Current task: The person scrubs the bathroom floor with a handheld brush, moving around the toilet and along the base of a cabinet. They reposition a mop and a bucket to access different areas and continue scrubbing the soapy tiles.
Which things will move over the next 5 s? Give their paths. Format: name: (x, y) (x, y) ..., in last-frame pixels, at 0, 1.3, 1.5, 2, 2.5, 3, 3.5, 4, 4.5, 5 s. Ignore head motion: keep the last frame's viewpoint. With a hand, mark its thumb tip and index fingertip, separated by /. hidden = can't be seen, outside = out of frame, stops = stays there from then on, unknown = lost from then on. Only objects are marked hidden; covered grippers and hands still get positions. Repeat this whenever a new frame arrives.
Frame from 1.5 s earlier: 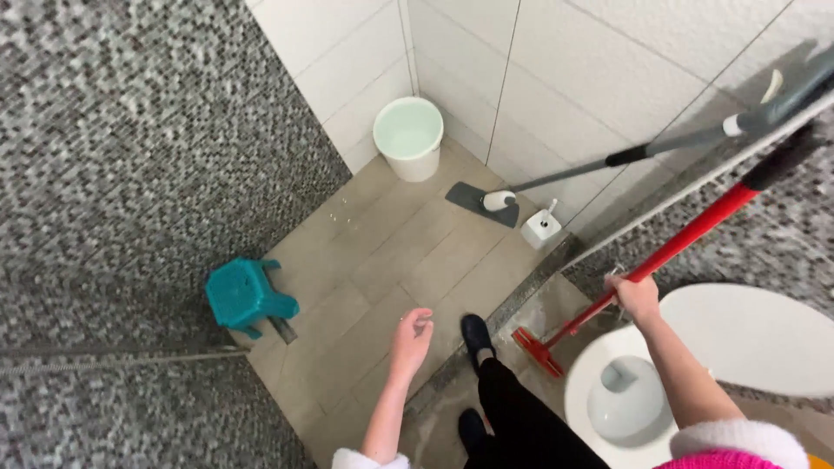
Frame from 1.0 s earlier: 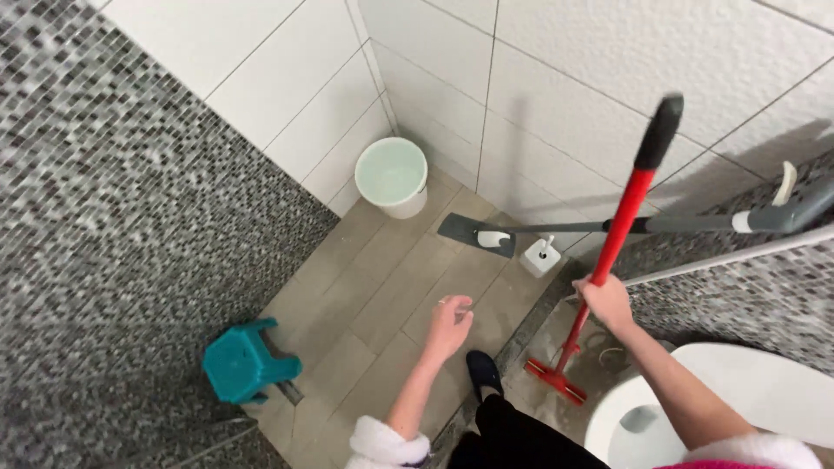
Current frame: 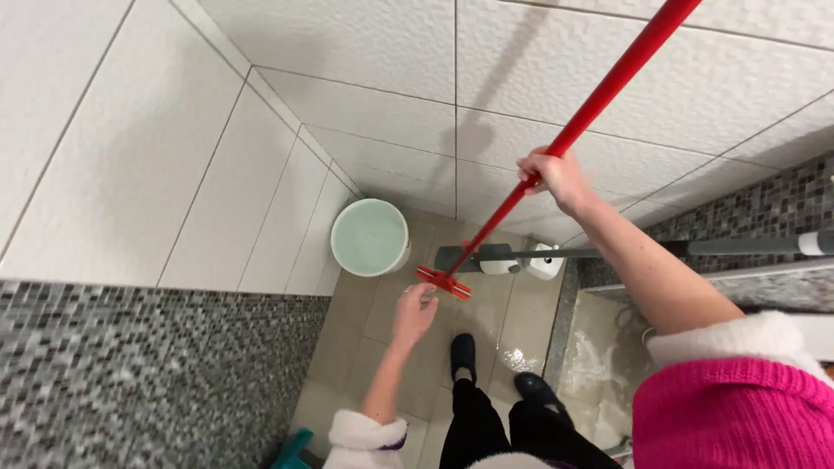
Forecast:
red long-handled broom: (547, 159) (643, 164) (672, 168) (665, 175) (667, 175) (667, 175) (667, 175) hidden hidden hidden
left hand: (434, 299)/(433, 288) (482, 263)/(483, 256) (497, 266)/(498, 258) (520, 279)/(522, 272) (579, 320)/(580, 314) (669, 381)/(668, 374) (695, 424)/(700, 420) (672, 449)/(699, 446) (666, 437)/(702, 438) (669, 439)/(707, 443)
right hand: (520, 165)/(527, 173) (623, 158)/(626, 162) (655, 163)/(660, 170) (658, 179)/(667, 189) (634, 298)/(628, 292) (665, 418)/(658, 413) (619, 455)/(613, 455) outside (616, 464)/(623, 465) (607, 456)/(628, 460)

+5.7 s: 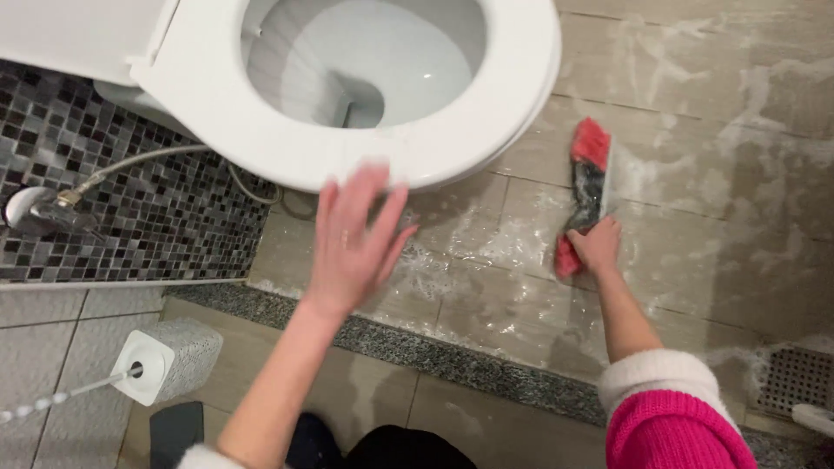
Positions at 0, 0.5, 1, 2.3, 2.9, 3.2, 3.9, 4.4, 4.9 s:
gray scrub brush with red bristles: (590, 195) (520, 209) (520, 215) (493, 282) (496, 316) (514, 233) (428, 258) (421, 191) (305, 222)
left hand: (411, 224)/(408, 183) (378, 334)/(369, 297) (395, 359)/(367, 307) (378, 359)/(369, 316) stops
right hand: (572, 231)/(605, 218) (538, 229)/(546, 211) (533, 236)/(541, 230) (522, 311)/(524, 294) (524, 330)/(523, 317) (529, 261)/(548, 257) (464, 276)/(468, 264) (428, 182)/(429, 187) (328, 250)/(338, 219)

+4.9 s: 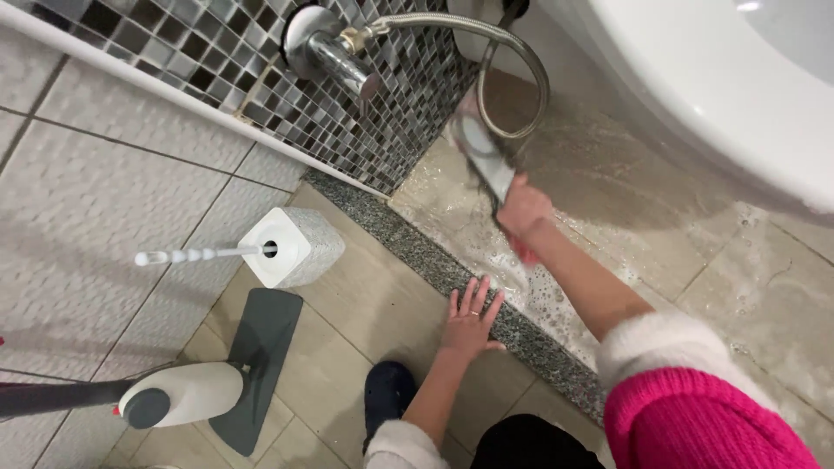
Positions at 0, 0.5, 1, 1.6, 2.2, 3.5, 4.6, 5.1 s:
gray scrub brush with red bristles: (495, 172) (469, 242) (522, 283) (496, 274) (490, 299) (365, 212) (375, 221) (422, 266)
left hand: (502, 347)/(502, 293) (499, 343)/(502, 291) (504, 348)/(495, 304) (473, 346)/(471, 313) (393, 367)/(392, 335) (373, 363)/(369, 333) (351, 368)/(351, 339) (389, 362)/(385, 333)
right hand: (503, 213)/(524, 182) (494, 273)/(499, 245) (544, 325)/(548, 298) (529, 309)/(531, 293) (523, 341)/(516, 298) (384, 242)/(392, 229) (399, 249)/(406, 234) (452, 298)/(460, 286)

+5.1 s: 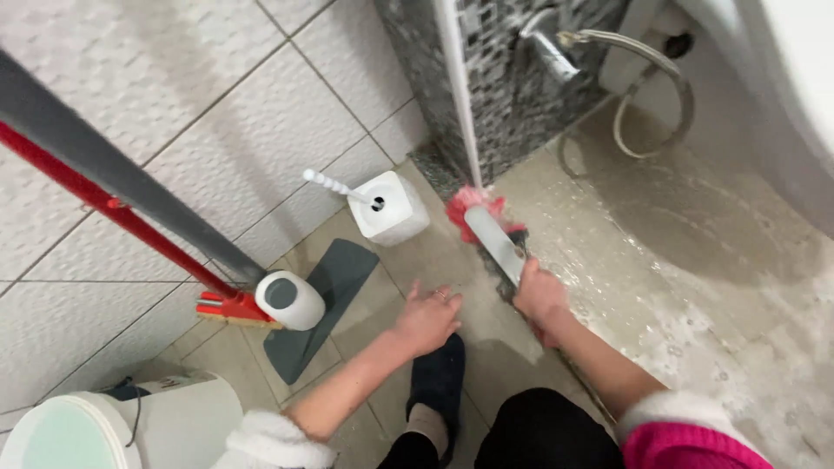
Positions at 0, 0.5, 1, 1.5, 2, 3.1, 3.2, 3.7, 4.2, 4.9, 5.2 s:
gray scrub brush with red bristles: (503, 251) (593, 328) (661, 303) outside outside outside outside (796, 435) outside outside outside
left hand: (458, 323)/(458, 299) (529, 317)/(536, 295) (652, 322)/(653, 307) (712, 373)/(708, 365) (704, 394)/(725, 385) (709, 405)/(734, 394) (721, 389)/(738, 384) (736, 377)/(773, 386) (734, 445)/(758, 452) (728, 456)/(740, 432) outside/(751, 447)
right hand: (524, 286)/(532, 278) (609, 375)/(616, 353) (654, 347)/(685, 314) outside (786, 441)/(820, 443) outside outside outside outside outside outside

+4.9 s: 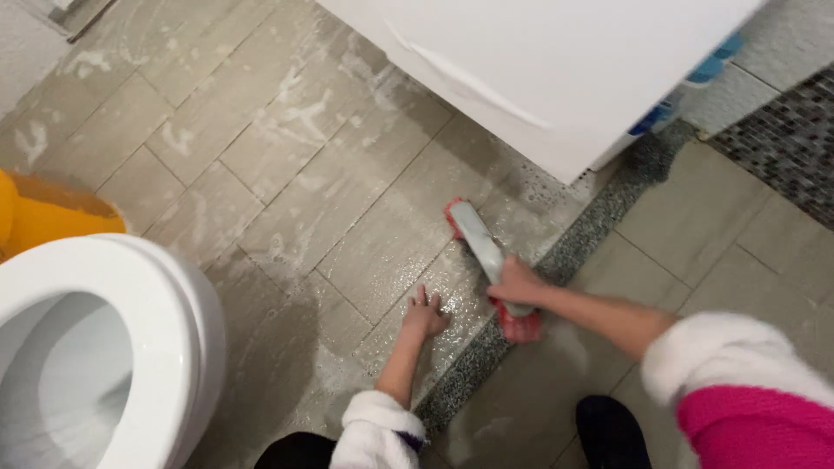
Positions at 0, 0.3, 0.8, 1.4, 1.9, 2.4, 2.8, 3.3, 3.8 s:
gray scrub brush with red bristles: (489, 264) (476, 274) (463, 276) (455, 260) (476, 235) (434, 278) (465, 230) (543, 142) (518, 167)
left hand: (454, 319)/(439, 298) (446, 285)/(445, 297) (472, 322)/(443, 292) (429, 303)/(429, 259) (457, 270)/(459, 229) (411, 313)/(414, 273) (439, 260)/(446, 221) (532, 166)/(527, 138) (493, 197)/(493, 160)
right hand: (485, 294)/(504, 270) (461, 308)/(484, 298) (461, 353)/(453, 332) (504, 313)/(508, 291) (501, 314)/(507, 292) (503, 313)/(507, 292) (504, 311)/(509, 291) (502, 314)/(508, 299) (505, 315)/(511, 303)

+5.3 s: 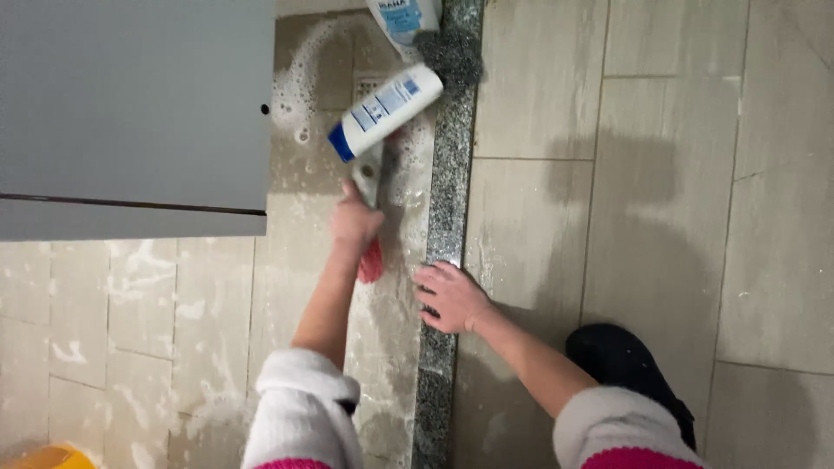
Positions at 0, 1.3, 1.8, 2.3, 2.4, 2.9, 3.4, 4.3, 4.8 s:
gray scrub brush with red bristles: (369, 182) (399, 219) (398, 202) (398, 206) (399, 205) (398, 206) (400, 201) (393, 288) (400, 274)
white shampoo bottle with dark blue cap: (386, 111) (367, 121) (540, 14) outside outside outside outside stops
left hand: (372, 216)/(350, 182) (404, 259)/(379, 230) (408, 242)/(382, 219) (394, 243)/(383, 225) (396, 242)/(383, 224) (396, 243)/(382, 222) (403, 241)/(383, 221) (407, 331)/(380, 309) (402, 321)/(382, 296)
right hand: (417, 311)/(418, 295) (407, 136)/(403, 121) (514, 63)/(548, 32) (487, 8)/outside outside (455, 5)/outside (501, 51)/(518, 25) (525, 259)/(517, 248) (551, 270)/(542, 260)

